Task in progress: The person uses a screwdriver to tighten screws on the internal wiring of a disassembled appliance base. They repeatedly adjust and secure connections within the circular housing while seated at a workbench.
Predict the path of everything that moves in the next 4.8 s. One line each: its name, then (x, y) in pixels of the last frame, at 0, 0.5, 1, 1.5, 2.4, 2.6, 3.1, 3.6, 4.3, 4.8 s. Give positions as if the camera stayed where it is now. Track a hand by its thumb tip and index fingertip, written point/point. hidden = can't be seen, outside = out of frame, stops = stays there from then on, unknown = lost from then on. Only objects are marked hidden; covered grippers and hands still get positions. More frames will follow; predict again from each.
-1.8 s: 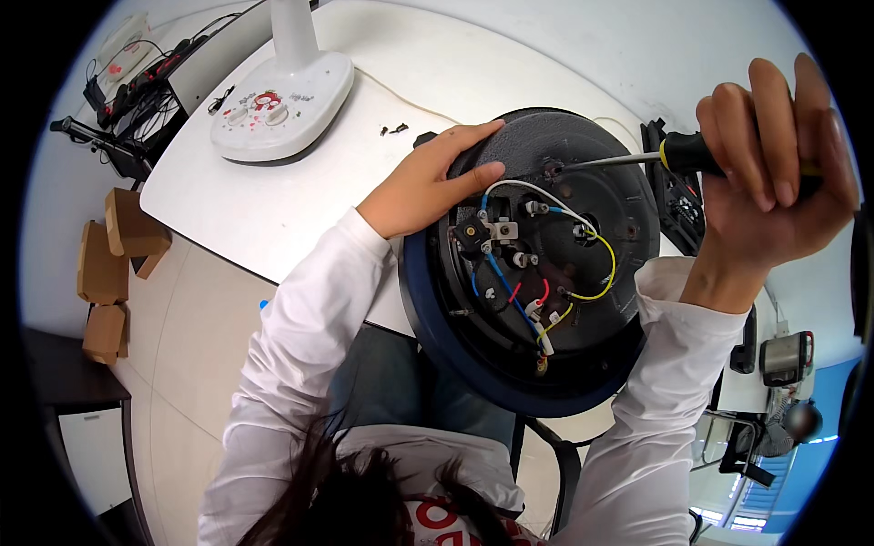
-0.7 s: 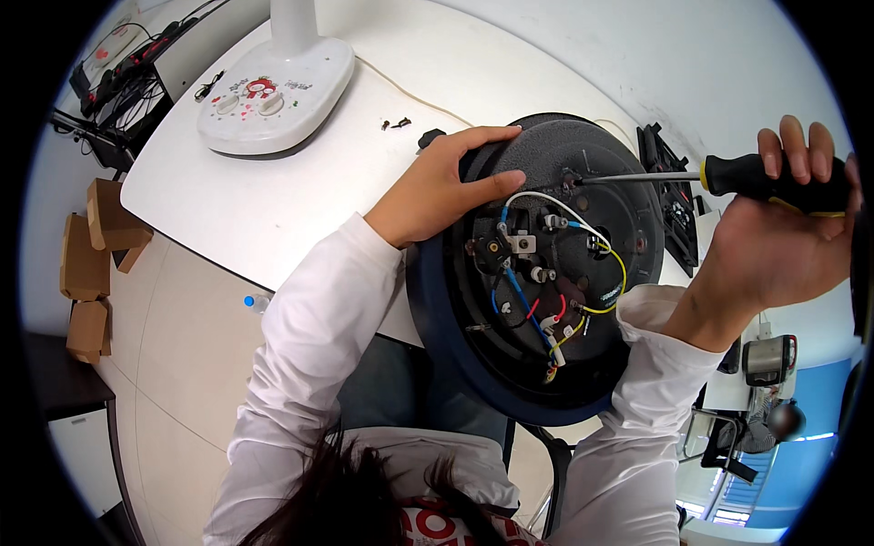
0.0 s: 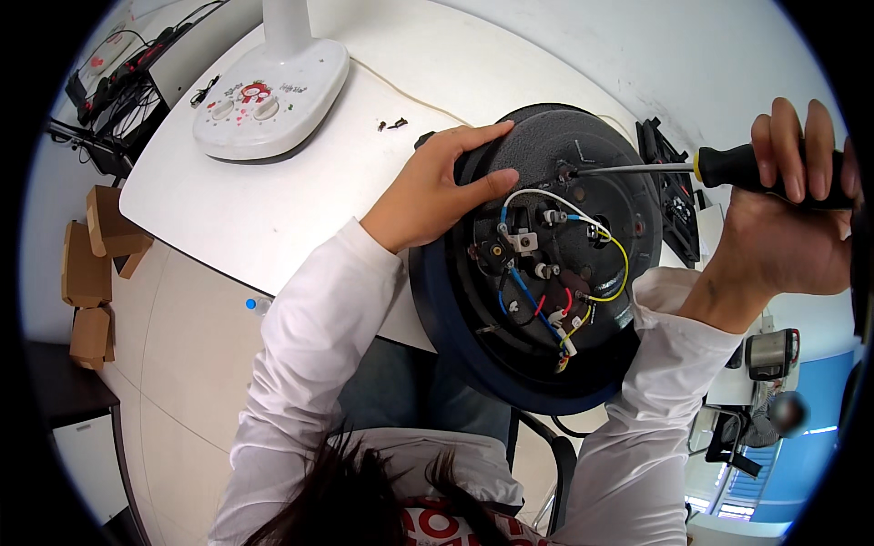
black and yellow screwdriver: (717, 165) (712, 161) (701, 157) (690, 123) (743, 188) (742, 161) (696, 190) (783, 213) (680, 239) (681, 202)
round blue and black appliance with exposed wiring: (541, 257) (543, 250) (545, 248) (534, 241) (553, 239) (559, 252) (589, 295) (589, 295) (546, 237) (546, 237)
left hand: (517, 180)/(509, 129) (510, 181)/(502, 125) (507, 179)/(501, 122) (502, 179)/(495, 119) (492, 167)/(493, 107) (522, 134)/(554, 80) (665, 231)/(696, 187) (654, 212)/(676, 175) (550, 117)/(547, 90) (555, 120)/(550, 90)

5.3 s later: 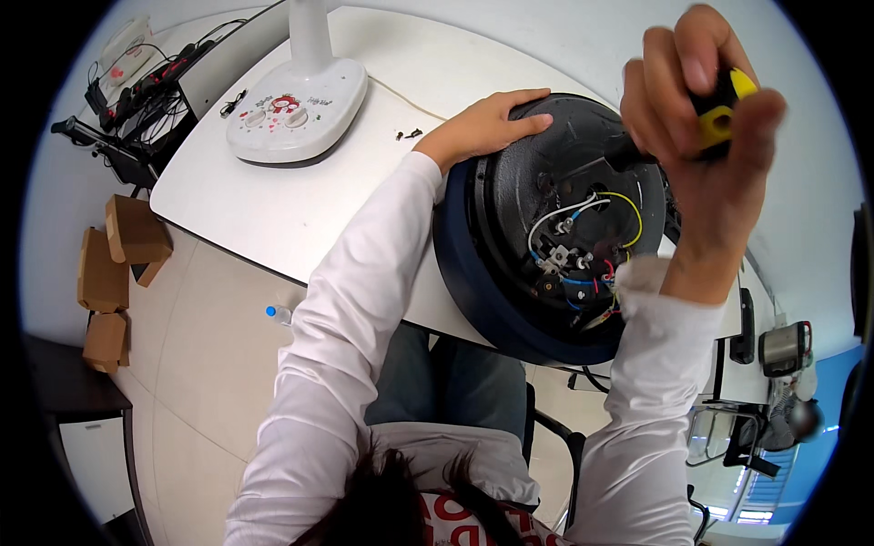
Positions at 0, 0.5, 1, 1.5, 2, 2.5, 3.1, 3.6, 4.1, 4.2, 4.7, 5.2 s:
black and yellow screwdriver: (625, 152) (629, 179) (634, 177) (626, 137) (621, 176) (626, 190) (640, 181) (658, 185) (660, 169) (648, 156) (667, 137) (693, 124)
left hand: (552, 124)/(547, 100) (555, 122)/(553, 99) (553, 120)/(548, 98) (550, 120)/(545, 96) (551, 121)/(547, 97) (554, 122)/(550, 99) (552, 121)/(549, 98) (561, 125)/(554, 101) (561, 130)/(552, 105) (560, 130)/(550, 103) (672, 167)/(709, 138) (678, 165)/(686, 112)
right hand: (813, 141)/(696, 96) (766, 176)/(728, 172) (738, 98)/(713, 105) (698, 42)/(663, 29) (787, 182)/(731, 178) (805, 149)/(758, 208) (675, 184)/(712, 125) (725, 235)/(725, 163) (727, 171)/(746, 144) (726, 178)/(718, 129) (723, 174)/(682, 98) (664, 132)/(744, 158)

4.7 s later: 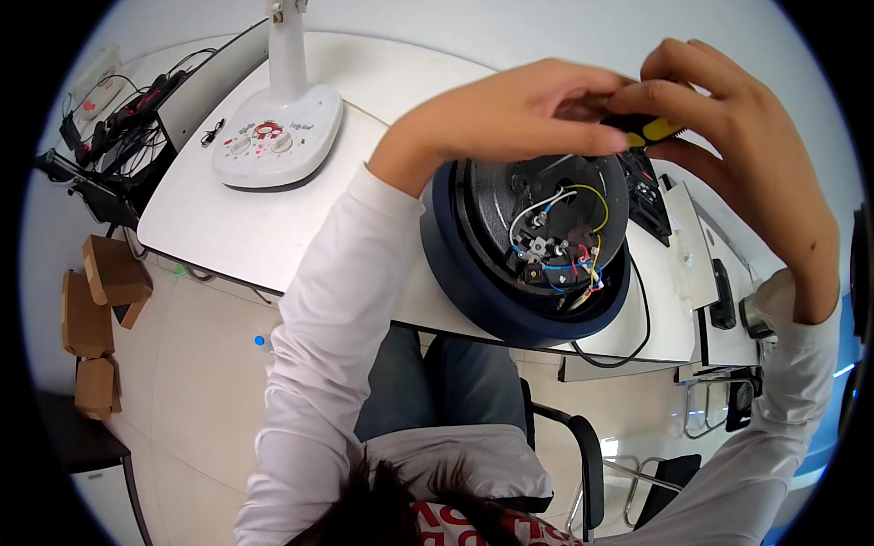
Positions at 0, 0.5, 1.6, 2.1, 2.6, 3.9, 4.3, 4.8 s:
black and yellow screwdriver: (617, 130) (638, 116) (636, 135) (638, 125) (626, 140) (623, 131) (616, 141) (623, 134)
left hand: (623, 154)/(654, 125) (629, 152)/(632, 106) (641, 177)/(651, 126) (641, 153)/(637, 92) (628, 169)/(621, 125) (605, 154)/(611, 99) (631, 181)/(620, 104) (614, 167)/(614, 109)
right hand: (668, 153)/(627, 98) (614, 127)/(685, 137) (615, 165)/(613, 120) (567, 114)/(568, 67) (615, 109)/(626, 74) (680, 148)/(670, 130) (638, 138)/(675, 125) (667, 162)/(668, 126)

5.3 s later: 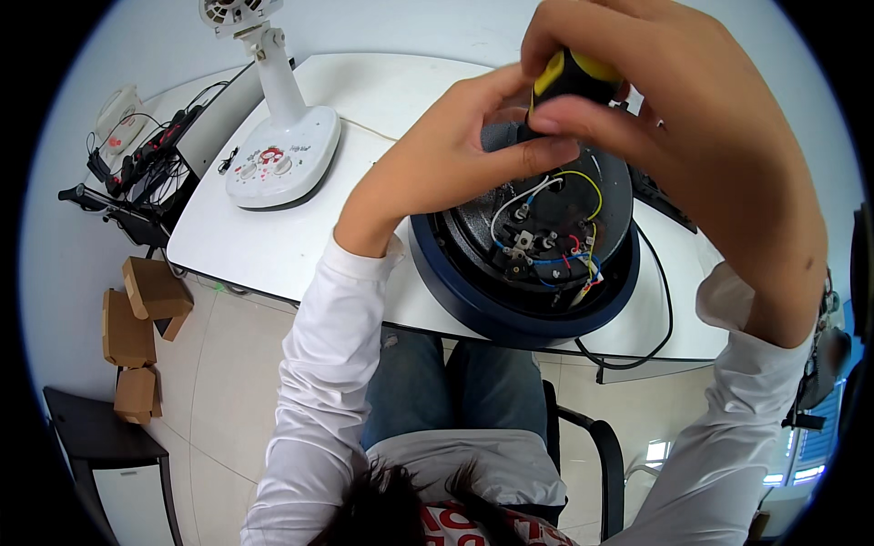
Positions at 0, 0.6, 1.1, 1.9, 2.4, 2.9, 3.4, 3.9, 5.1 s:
black and yellow screwdriver: (549, 101) (558, 110) (574, 86) (554, 98) (535, 85) (533, 107) (551, 124) (562, 120) (556, 119)
left hand: (578, 165)/(573, 94) (574, 161)/(575, 104) (542, 147)/(551, 93) (559, 168)/(564, 123) (544, 131)/(548, 87) (560, 154)/(553, 104) (566, 166)/(570, 125) (499, 178)/(508, 146) (504, 175)/(498, 165)
right hand: (532, 104)/(603, 71) (574, 118)/(609, 93) (608, 145)/(628, 123) (584, 129)/(549, 63) (609, 132)/(578, 60) (577, 113)/(614, 75) (560, 95)/(596, 56) (556, 69)/(596, 33) (561, 38)/(598, 2)

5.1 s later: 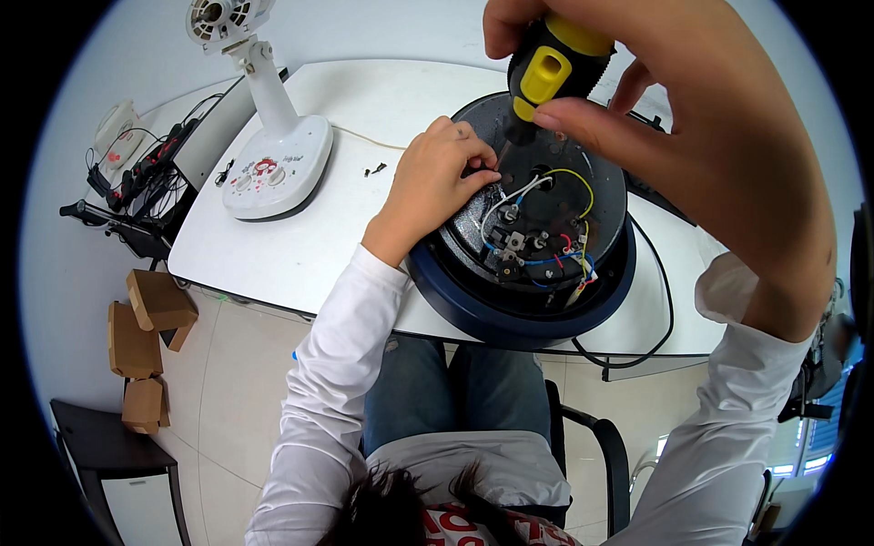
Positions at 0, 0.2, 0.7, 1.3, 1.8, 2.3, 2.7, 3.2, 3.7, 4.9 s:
black and yellow screwdriver: (526, 120) (525, 101) (570, 63) (657, 181) (652, 182) (662, 165) (688, 215) (722, 251) (672, 347) (593, 333)
small dark screw: (494, 172) (490, 157) (397, 149) (379, 178) stops
left hand: (493, 178)/(487, 168) (484, 160)/(479, 151) (398, 154)/(390, 149) (378, 182)/(378, 175) (372, 167)/(374, 154) (367, 162)/(365, 149) (360, 168)/(363, 153) (341, 156)/(323, 128) (436, 264)/(452, 247) (436, 264)/(447, 268)
right hand: (523, 36)/outside (531, 31)/outside (629, 58)/(649, 12) (719, 194)/(739, 156) (723, 192)/(734, 148) (734, 185)/(755, 144) (756, 244)/(778, 200) (786, 316)/(801, 287) (763, 396)/(758, 368) (700, 399)/(646, 383)

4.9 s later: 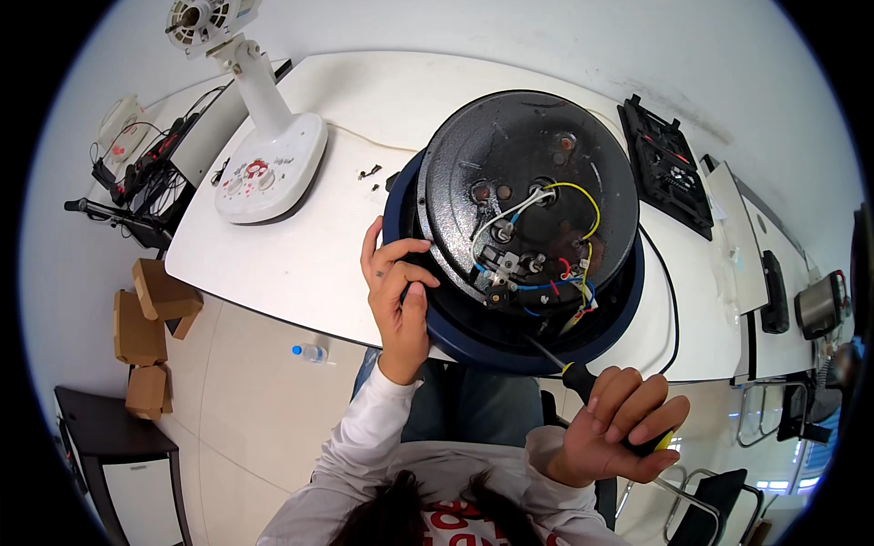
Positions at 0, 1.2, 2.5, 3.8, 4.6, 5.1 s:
black and yellow screwdriver: (578, 378) (584, 363) (590, 359) (618, 365) (691, 366) (670, 343)
left hand: (420, 283)/(433, 287) (421, 280)/(436, 283) (420, 278)/(436, 274) (424, 281)/(437, 277) (493, 316)/(495, 287) (491, 313)/(493, 288)
right hand: (680, 466)/(629, 436) (654, 406)/(670, 367) (639, 384)/(642, 358) (669, 415)/(677, 368) (729, 413)/(728, 384) (709, 399)/(719, 365)

